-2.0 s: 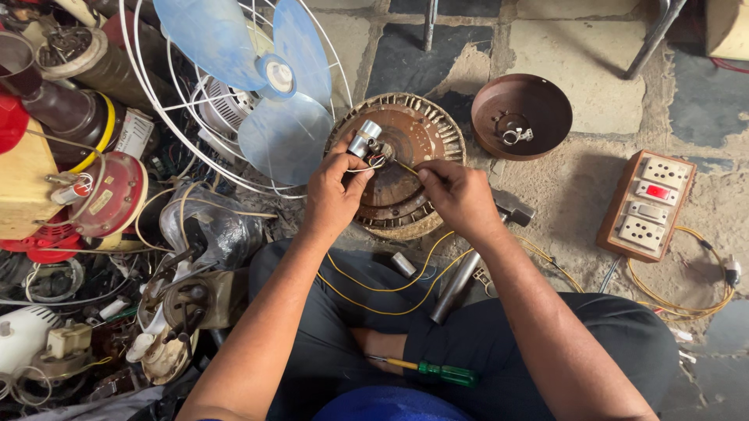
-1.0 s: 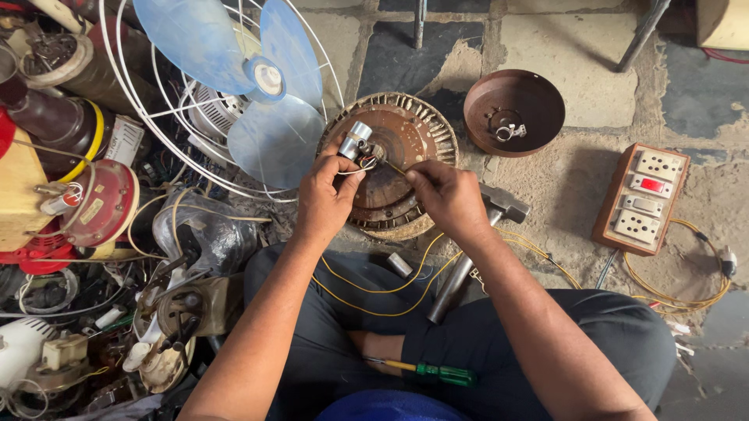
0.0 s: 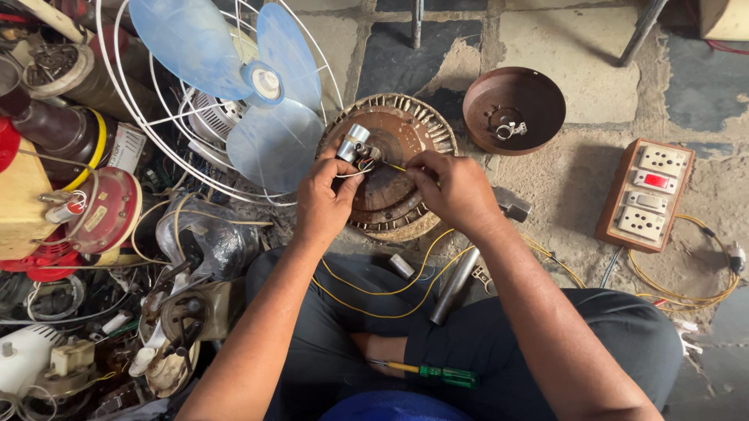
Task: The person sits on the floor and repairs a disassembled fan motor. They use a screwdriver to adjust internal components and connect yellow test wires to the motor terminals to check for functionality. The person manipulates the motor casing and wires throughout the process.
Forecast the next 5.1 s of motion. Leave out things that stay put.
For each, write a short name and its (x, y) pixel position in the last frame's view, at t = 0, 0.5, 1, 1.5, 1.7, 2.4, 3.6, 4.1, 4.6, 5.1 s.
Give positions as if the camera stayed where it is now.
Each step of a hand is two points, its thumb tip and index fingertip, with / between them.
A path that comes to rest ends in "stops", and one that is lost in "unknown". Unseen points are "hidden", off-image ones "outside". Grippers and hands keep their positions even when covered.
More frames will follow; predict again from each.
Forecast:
small yellow screwdriver: (407, 171) (415, 173) (405, 168) (412, 183) (406, 184) (393, 175) (402, 188) (407, 180) (394, 160) (395, 156)
round rusty fan motor with capacitor: (387, 161) (385, 161) (388, 160) (385, 164) (385, 164) (388, 164) (388, 161) (378, 165) (360, 171) (355, 168)
left hand: (359, 175)/(349, 173) (359, 175)/(349, 173) (359, 174)/(350, 171) (351, 175)/(344, 172) (349, 173)/(341, 170) (348, 173)/(342, 170) (354, 183)/(347, 175) (349, 180)/(344, 175) (332, 195)/(339, 190) (326, 200)/(334, 194)
right hand: (409, 175)/(411, 165) (408, 177)/(410, 164) (411, 181)/(410, 166) (406, 189)/(402, 169) (403, 191)/(397, 172) (404, 189)/(399, 170) (399, 193)/(399, 180) (407, 189)/(410, 177) (373, 168)/(383, 187) (378, 174)/(381, 181)

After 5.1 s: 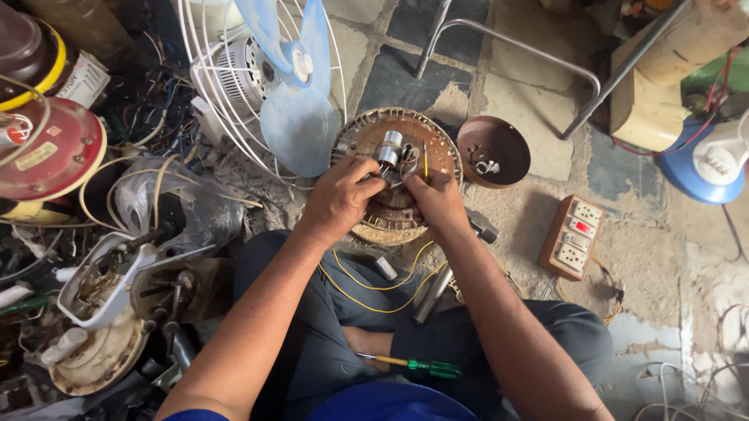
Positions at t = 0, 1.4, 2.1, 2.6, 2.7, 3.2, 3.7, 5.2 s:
small yellow screwdriver: (425, 165) (443, 184) (447, 183) (505, 248) (506, 258) (490, 249) (490, 249) (489, 299)
yellow test wires with plug: (421, 268) (421, 268) (421, 268) (421, 268) (421, 268) (421, 268) (421, 268) (435, 289)
left hand: (368, 188)/(382, 184) (388, 195)/(404, 192) (383, 202)/(396, 199) (397, 178)/(398, 166) (404, 174)/(410, 159) (411, 164)/(410, 157) (409, 166)/(409, 157) (333, 276)/(313, 252)
right hand: (408, 177)/(404, 184) (425, 186)/(424, 196) (416, 192)/(418, 190) (482, 253)/(485, 244) (483, 265)/(484, 256) (470, 254)/(471, 250) (469, 253)/(470, 249) (362, 327)/(367, 296)

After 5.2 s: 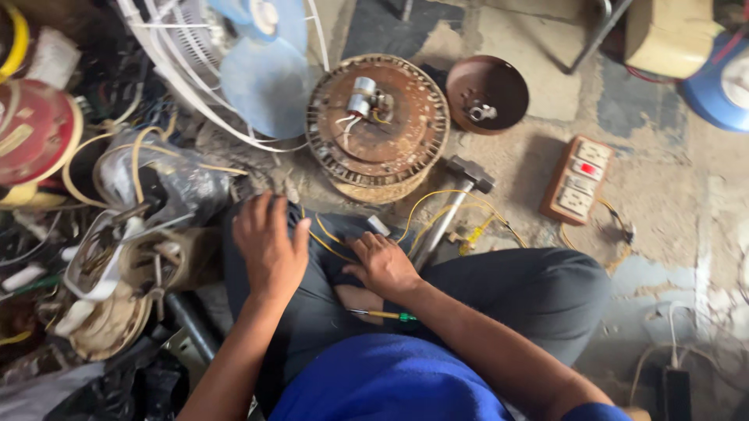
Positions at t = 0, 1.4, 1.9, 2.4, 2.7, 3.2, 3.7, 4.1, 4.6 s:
yellow test wires with plug: (412, 228) (364, 213) (368, 222) (369, 216) (368, 218) (369, 211) (361, 214) (395, 203) (405, 213)
left hand: (305, 220)/(282, 197) (237, 199)/(239, 197) (240, 196)/(236, 202) (236, 196)/(236, 203) (236, 201)/(235, 203) (239, 199)/(238, 202) (233, 200)/(233, 199) (327, 204)/(328, 196) (339, 181)/(344, 184)
right hand: (345, 272)/(348, 242) (597, 174)/(614, 182) (630, 241)/(638, 244) (598, 227)/(610, 215) (602, 213)/(617, 215) (532, 191)/(533, 172) (526, 198)/(529, 185) (430, 222)/(424, 199) (453, 127)/(442, 125)

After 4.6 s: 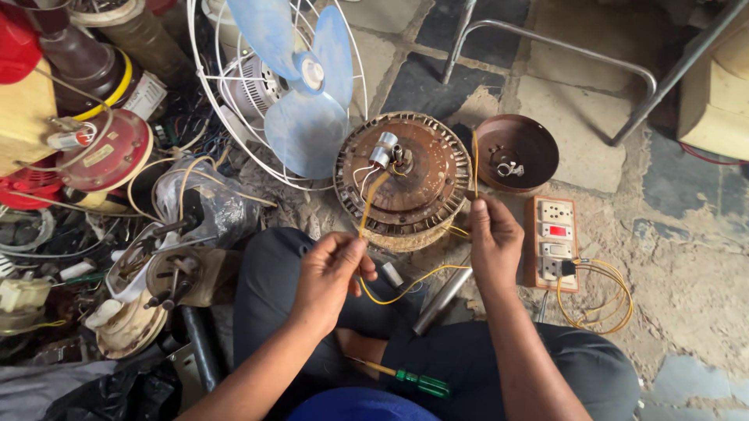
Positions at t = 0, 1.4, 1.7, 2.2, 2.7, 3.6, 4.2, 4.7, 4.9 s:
yellow test wires with plug: (417, 282) (410, 273) (411, 268) stops
left hand: (359, 244)/(365, 247) (365, 238)/(372, 242) (368, 227)/(374, 231) (372, 227)/(379, 230) (374, 229)/(380, 231) (373, 237)/(378, 238) (369, 228)/(373, 231) stops
right hand: (475, 204)/(465, 201) (436, 209)/(438, 205) stops

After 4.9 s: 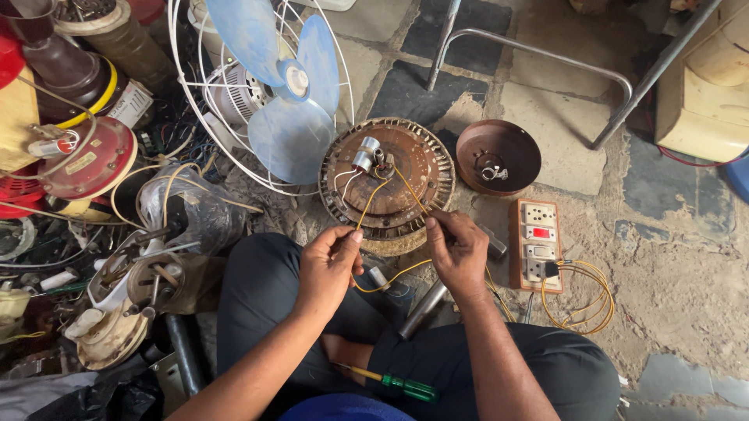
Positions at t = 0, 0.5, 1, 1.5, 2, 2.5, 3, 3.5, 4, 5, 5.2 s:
right hand: (428, 220)/(431, 216) (428, 220)/(430, 216) (428, 220)/(430, 218) (428, 219)/(430, 216) (428, 219)/(431, 216) (478, 207)/(472, 208) (441, 226)/(440, 226) (449, 217)/(449, 218) (438, 218)/(435, 217) (423, 220)/(424, 214) (423, 219)/(424, 212)

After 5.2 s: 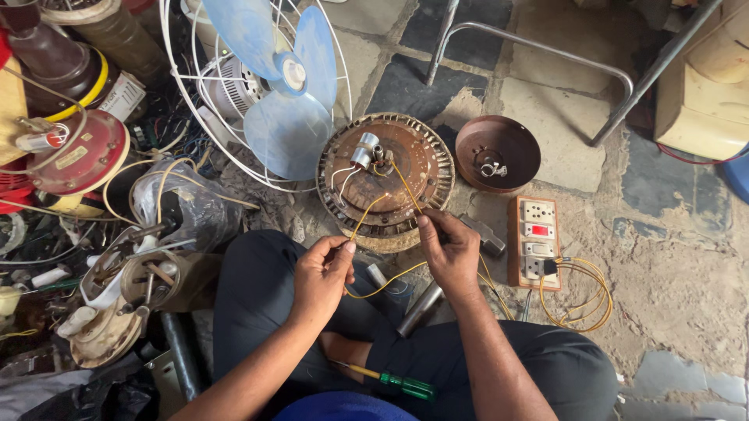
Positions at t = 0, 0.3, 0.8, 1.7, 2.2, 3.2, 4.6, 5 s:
yellow test wires with plug: (398, 275) (398, 275) (398, 271) (403, 273) (419, 291) (392, 287) (426, 295) (426, 295)
green-handled screwdriver: (389, 379) (389, 379) (389, 379) (389, 379) (389, 379) (389, 379) (397, 378) (424, 341)
left hand: (352, 245)/(355, 246) (352, 244)/(355, 245) (349, 240)/(348, 249) (358, 249)/(359, 256) (358, 292)/(362, 293) (296, 261)/(300, 252) (389, 367)/(387, 356) (404, 340)/(413, 332)
right hand: (420, 219)/(422, 212) (420, 220)/(421, 214) (421, 220)/(422, 214) (439, 217)/(438, 211) (360, 312)/(365, 306) (600, 270)/(610, 248) (523, 346)/(530, 332) (518, 352)/(519, 343)

